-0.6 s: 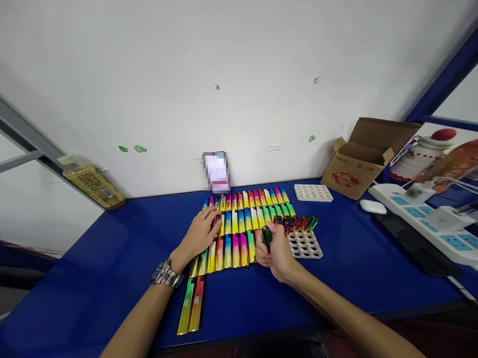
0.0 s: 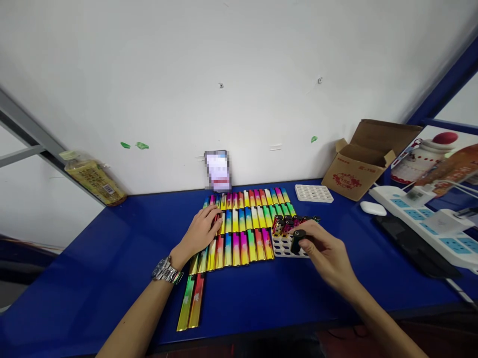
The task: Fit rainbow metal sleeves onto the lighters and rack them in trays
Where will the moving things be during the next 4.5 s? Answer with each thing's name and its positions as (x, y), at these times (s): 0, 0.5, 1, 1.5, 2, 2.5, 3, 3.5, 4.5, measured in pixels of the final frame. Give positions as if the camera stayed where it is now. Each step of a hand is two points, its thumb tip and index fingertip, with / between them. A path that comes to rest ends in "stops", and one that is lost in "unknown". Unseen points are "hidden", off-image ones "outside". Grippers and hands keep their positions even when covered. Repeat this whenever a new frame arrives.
green-gold lighter: (297, 242) (303, 230) hidden hidden hidden hidden hidden hidden hidden
red-gold lighter: (196, 300) (196, 300) (196, 300) (212, 295) (239, 266) (267, 232) (269, 237) (270, 237) (311, 235)
right hand: (295, 239)/(287, 241) (304, 231)/(300, 228) (277, 254)/(278, 261) (201, 316)/(207, 308) (236, 273)/(231, 262) (264, 216)/(266, 245) (265, 225)/(269, 250) (266, 224)/(269, 249) (309, 238)/(304, 232)

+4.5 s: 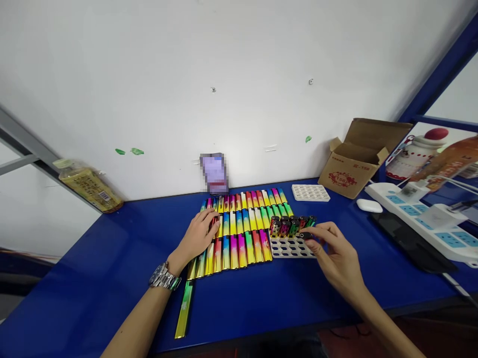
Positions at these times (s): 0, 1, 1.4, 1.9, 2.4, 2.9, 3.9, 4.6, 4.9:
green-gold lighter: (184, 309) (184, 309) (194, 298) (243, 273) (277, 228) (292, 232) (293, 232) (317, 240) (316, 232)
left hand: (218, 221)/(220, 215) (218, 221)/(220, 215) (218, 221)/(220, 215) (211, 208)/(215, 209) (212, 171)/(214, 179) (258, 223)/(256, 212) (255, 230)/(256, 223) stops
right hand: (306, 238)/(300, 233) (266, 271)/(273, 278) (176, 334)/(187, 322) (238, 287)/(231, 273) (272, 230)/(270, 242) (284, 215)/(290, 242) (286, 216)/(290, 244) (317, 240)/(310, 235) (318, 234)/(316, 228)

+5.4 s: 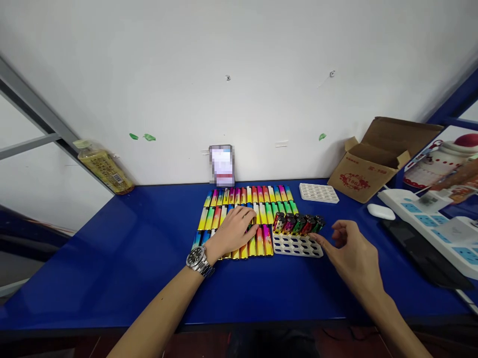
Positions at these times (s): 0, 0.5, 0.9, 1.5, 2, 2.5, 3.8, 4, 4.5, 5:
magenta-gold lighter: (267, 240) (264, 240) (268, 244) (277, 266) (276, 236) (278, 240) (281, 239) (290, 239) (288, 236) (281, 231)
right hand: (314, 232)/(329, 233) (273, 244)/(262, 229) (266, 251)/(264, 238) (286, 275)/(286, 274) (269, 243)/(266, 241) (273, 224)/(275, 257) (282, 225)/(272, 243) (291, 236)/(281, 240) (288, 235)/(282, 232) (281, 234)/(288, 230)

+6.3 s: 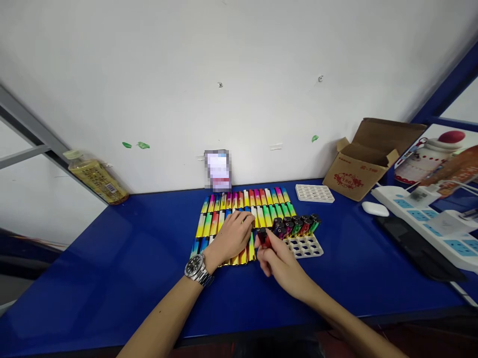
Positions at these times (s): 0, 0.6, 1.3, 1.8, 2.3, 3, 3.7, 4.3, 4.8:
red-gold lighter: (264, 240) (272, 245) (274, 246) (281, 249) (292, 237) hidden hidden hidden hidden
green-gold lighter: (251, 248) (251, 248) (251, 248) (251, 248) (251, 248) (251, 246) (262, 248) (272, 242) (274, 246)
left hand: (250, 226)/(256, 224) (251, 225)/(257, 224) (250, 226)/(257, 224) (251, 226)/(256, 223) (251, 226)/(256, 222) (240, 229)/(256, 223) stops
right hand: (260, 252)/(260, 253) (267, 228)/(271, 258) (271, 226)/(273, 258) (282, 252)/(270, 250) (296, 239)/(289, 235) (253, 254)/(251, 246) (260, 253)/(261, 258) (271, 223)/(271, 259) (269, 231)/(276, 262)

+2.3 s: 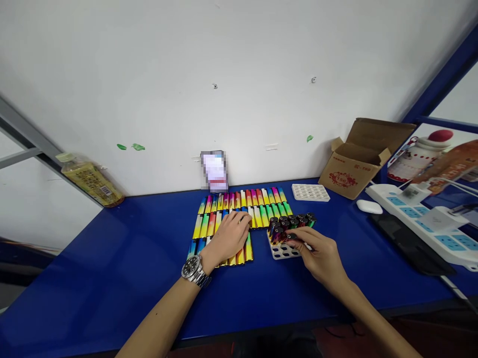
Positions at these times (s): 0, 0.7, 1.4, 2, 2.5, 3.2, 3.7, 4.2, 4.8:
green-gold lighter: (249, 249) (248, 246) (259, 248) (268, 242) (270, 245) (270, 244) (300, 250) (297, 236) hidden
left hand: (248, 226)/(253, 223) (237, 229)/(253, 223) (237, 229)/(253, 223) (238, 229)/(253, 222) (239, 228)/(254, 222) (240, 227)/(253, 222) (241, 227)/(254, 222) (242, 226)/(253, 222) (233, 224)/(249, 218)
right hand: (292, 238)/(285, 234) (250, 254)/(248, 247) (256, 253)/(258, 258) (267, 223)/(268, 258) (266, 230)/(272, 261) (266, 227)/(271, 260) (298, 250)/(289, 247) (297, 235)/(295, 230) (241, 266)/(238, 249)

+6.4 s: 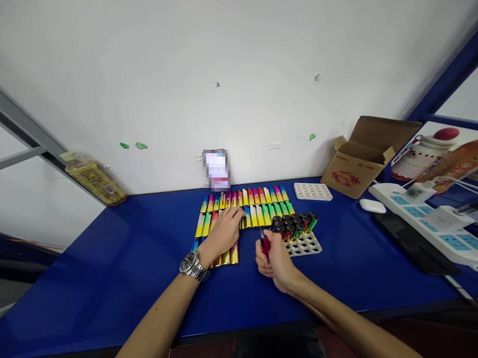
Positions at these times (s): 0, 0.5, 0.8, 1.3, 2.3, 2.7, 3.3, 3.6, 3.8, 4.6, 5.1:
blue-magenta-gold lighter: (265, 245) (265, 245) (266, 245) (312, 244) hidden hidden hidden hidden hidden hidden hidden
magenta-gold lighter: (235, 254) (235, 254) (235, 254) (235, 254) (235, 254) (233, 251) (249, 249) (261, 237) (265, 235) (268, 247) (267, 248)
right hand: (262, 229)/(266, 258) (263, 231)/(265, 258) (263, 229)/(265, 258) (311, 245)/(302, 240) (306, 239)/(313, 238) (235, 271)/(230, 248) (256, 260)/(249, 252) (255, 242)/(255, 246) (253, 241)/(254, 242) (265, 226)/(269, 258) (263, 233)/(267, 263)

